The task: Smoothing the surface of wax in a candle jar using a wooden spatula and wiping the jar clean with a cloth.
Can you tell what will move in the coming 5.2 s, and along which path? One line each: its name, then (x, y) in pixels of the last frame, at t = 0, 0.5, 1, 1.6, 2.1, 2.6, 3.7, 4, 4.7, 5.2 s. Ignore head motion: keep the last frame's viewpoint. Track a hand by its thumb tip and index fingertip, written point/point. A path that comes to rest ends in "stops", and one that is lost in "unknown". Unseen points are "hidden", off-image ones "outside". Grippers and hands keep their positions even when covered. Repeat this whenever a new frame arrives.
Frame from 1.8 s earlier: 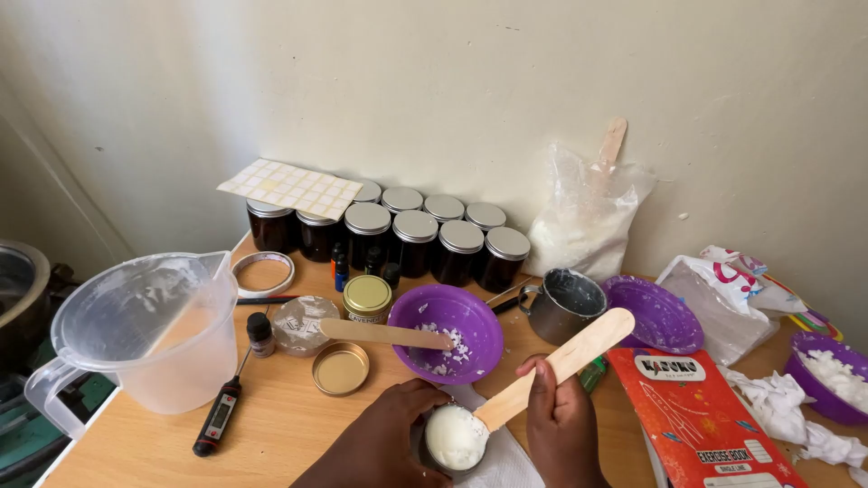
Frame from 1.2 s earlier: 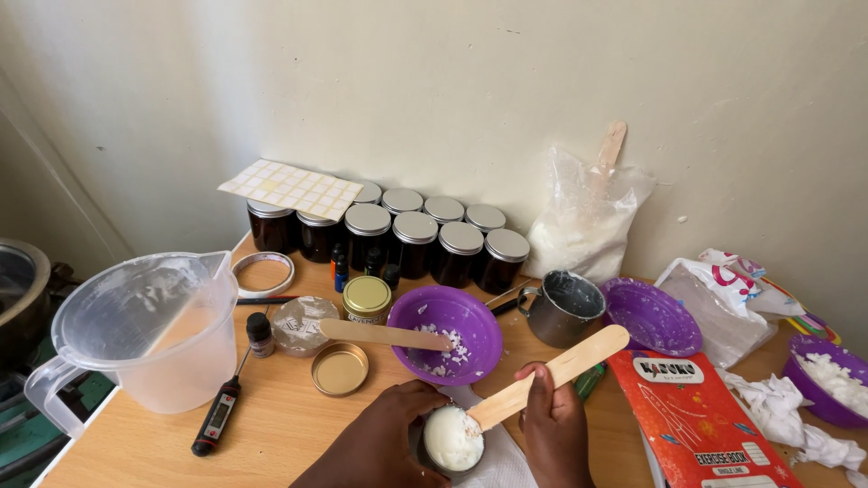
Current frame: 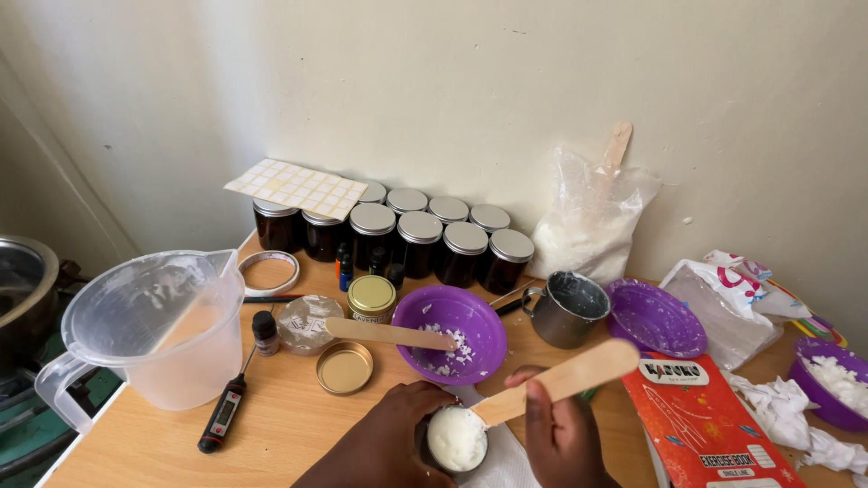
wooden spatula: (556, 382) (540, 421) (537, 437) (550, 419) (518, 461) (562, 374) (530, 375) (518, 375) (538, 375) (526, 376)
left hand: outside/(465, 406) (472, 484)/(478, 399) (449, 434)/(469, 398) (447, 487)/(434, 423) (443, 486)/(436, 437) (440, 482)/(444, 433) (441, 481)/(437, 437) (438, 479)/(436, 444) (443, 475)/(438, 442) (439, 481)/(438, 443)
right hand: (532, 389)/(507, 383) (512, 420)/(490, 404) (504, 432)/(482, 414) (522, 415)/(496, 404) (483, 444)/(470, 428) (542, 380)/(514, 378) (529, 365)/(501, 374) (523, 364)/(494, 372) (532, 367)/(505, 376) (525, 365)/(499, 374)

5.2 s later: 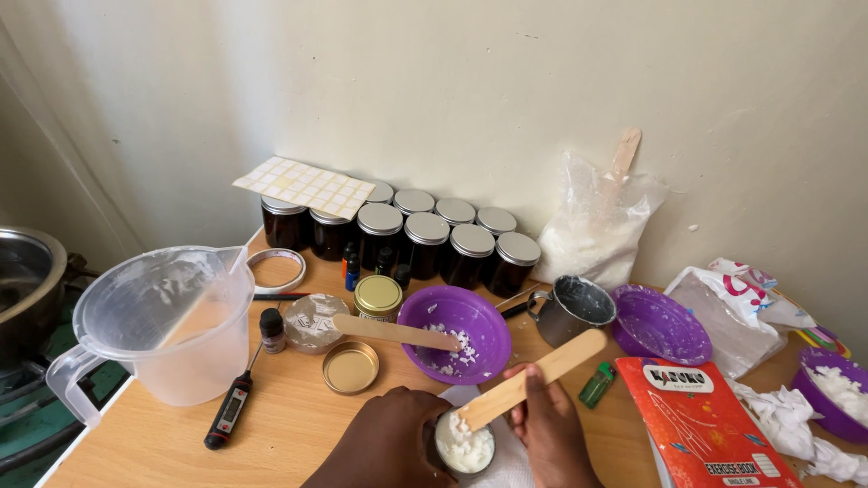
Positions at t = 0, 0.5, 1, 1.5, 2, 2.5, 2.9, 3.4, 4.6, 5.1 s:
wooden spatula: (533, 380) (552, 377) (523, 388) (562, 383) (531, 384) (563, 387) (548, 387) (553, 381) (563, 384) (521, 377)
left hand: (448, 482)/(446, 445) (450, 481)/(445, 446) (450, 483)/(453, 447) (448, 482)/(452, 443) (447, 482)/(451, 450) (446, 478)/(445, 454) (445, 477)/(444, 453) (454, 485)/(448, 411) (447, 478)/(460, 402) (446, 479)/(458, 398)
right hand: (533, 369)/(506, 377) (544, 370)/(516, 381) (523, 376)/(496, 386) (549, 377)/(521, 384) (528, 378)/(500, 385) (550, 381)/(522, 383) (542, 380)/(513, 383) (554, 369)/(525, 377) (551, 376)/(522, 381) (522, 368)/(493, 378)

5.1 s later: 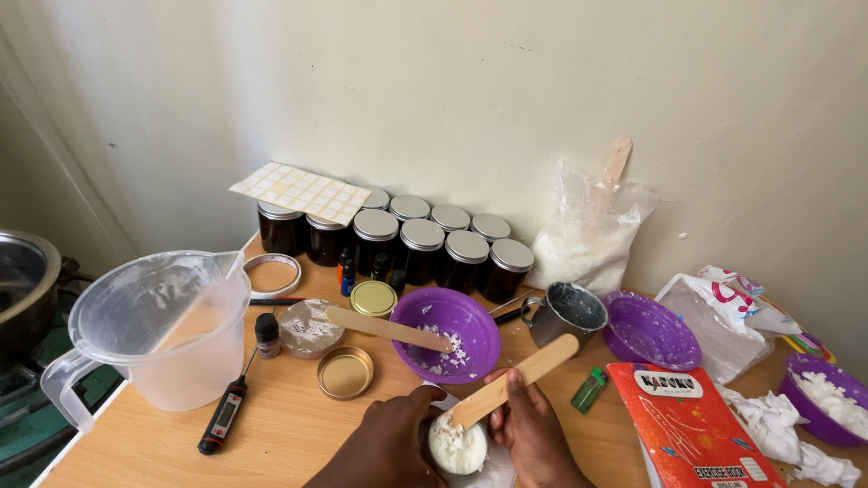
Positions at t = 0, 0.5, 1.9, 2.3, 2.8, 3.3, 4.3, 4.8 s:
wooden spatula: (514, 382) (559, 386) (553, 391) (541, 388) (527, 381) (540, 421) (550, 386) (541, 385)
left hand: (439, 484)/(452, 403) (452, 482)/(454, 408) (444, 483)/(456, 418) (439, 482)/(456, 415) (431, 486)/(451, 401) (432, 485)/(445, 407) outside/(440, 416) (435, 485)/(450, 432)
right hand: (515, 373)/(486, 383) (546, 381)/(515, 385) (538, 389)/(513, 385) (528, 382)/(501, 387) (522, 376)/(494, 383) (512, 419)/(490, 412) (529, 392)/(506, 390) (527, 383)/(501, 387)

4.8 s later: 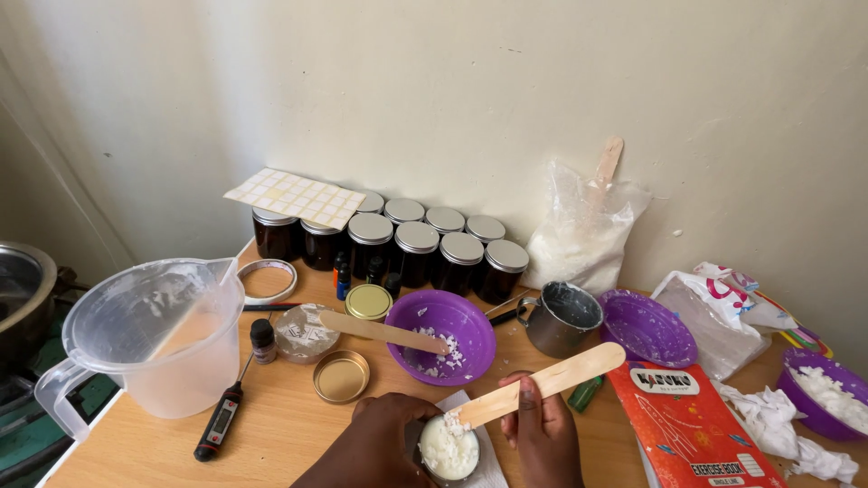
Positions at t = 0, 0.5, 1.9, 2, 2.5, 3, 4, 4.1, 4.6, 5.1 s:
wooden spatula: (540, 385) (555, 382) (548, 434) (553, 436) (545, 364) (526, 378) (518, 385) (532, 388) (545, 382) (540, 387)
small metal candle tin with white wax: (448, 449) (448, 454) (438, 447) (439, 445) (435, 307) (451, 314) (448, 308) (448, 310) (449, 312) (452, 317)
left hand: (435, 487)/(450, 433) (431, 470)/(429, 470) (442, 476)/(444, 401) (440, 475)/(440, 403) (425, 333)/(438, 269) (425, 333)/(457, 285) (419, 322)/(460, 289) (414, 325)/(459, 289) (415, 325)/(459, 288) (438, 348)/(465, 293)
right hand: (526, 383)/(500, 387) (542, 382)/(511, 386) (523, 430)/(518, 413) (535, 430)/(522, 412) (535, 363)/(515, 339) (513, 380)/(500, 356) (500, 379)/(494, 362) (508, 378)/(498, 364) (529, 370)/(511, 357) (517, 375)/(505, 360)

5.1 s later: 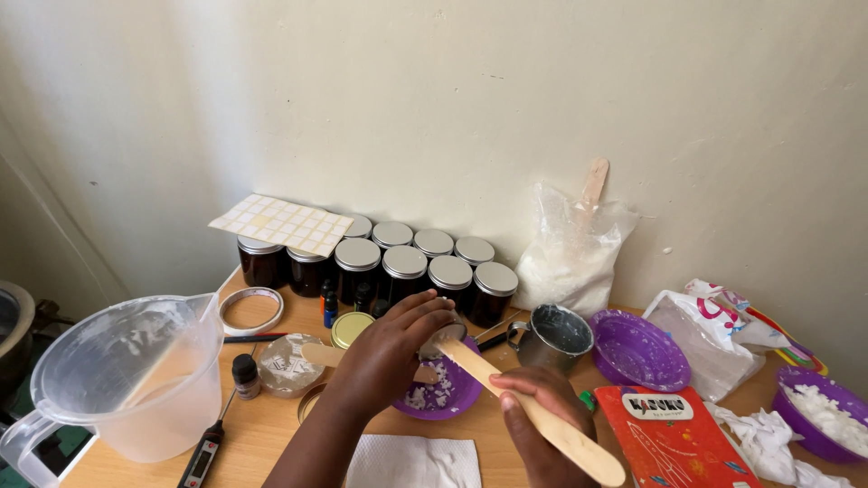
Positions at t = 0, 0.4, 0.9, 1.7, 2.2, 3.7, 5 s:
wooden spatula: (529, 409) (498, 421) (512, 418) (514, 407) (502, 382) (444, 359) (498, 381)
small metal candle tin with white wax: (442, 338) (447, 341) (453, 340) (443, 320) (436, 306) (400, 482) (399, 453)
left hand: (430, 369)/(455, 314) (436, 357)/(460, 318) (433, 365)/(463, 318) (433, 374)/(472, 326) (407, 333)/(436, 278) outside/(405, 461) outside/(399, 400)
right hand: (505, 398)/(493, 382) (474, 416)/(470, 399) (483, 409)/(476, 395) (487, 398)/(482, 388) (492, 380)/(499, 367) (448, 381)/(434, 372) (504, 419)/(515, 390)

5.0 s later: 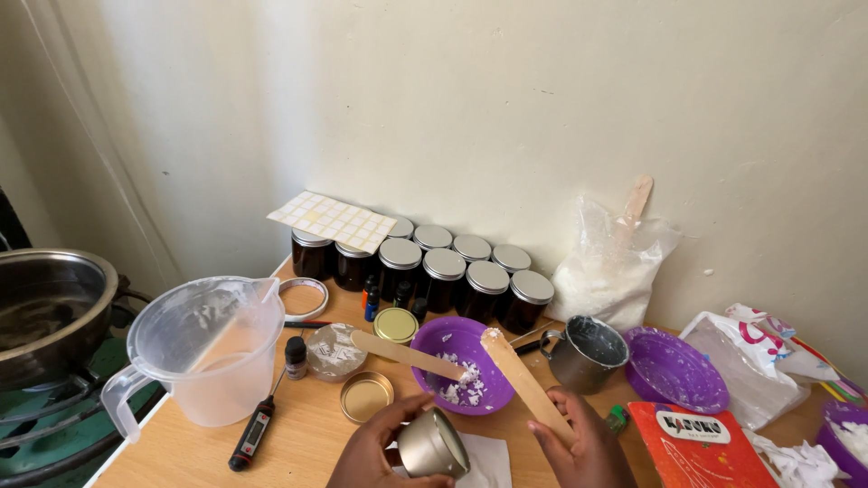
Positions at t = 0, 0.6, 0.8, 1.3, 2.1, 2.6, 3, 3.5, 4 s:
wooden spatula: (528, 388) (470, 416) (490, 398) (502, 389) (497, 394) (507, 380) (499, 381) (490, 371) (494, 374)
small metal candle tin with white wax: (433, 446) (432, 439) (436, 444) (446, 487) (444, 482) (444, 482) hidden hidden hidden
left hand: (447, 483)/(433, 397) (439, 464)/(417, 398) (443, 486)/(421, 396) outside/(458, 450) (368, 403)/(381, 405) (429, 393)/(426, 397) (421, 317)/(458, 346) (411, 293)/(425, 303) (422, 293)/(411, 281)
right hand: (532, 426)/(544, 398) (495, 452)/(499, 418) (512, 440)/(515, 404) (516, 425)/(516, 390) (511, 429)/(513, 398) (514, 425)/(516, 396) (519, 416)/(506, 382) (516, 420)/(507, 382) (524, 422)/(509, 384)

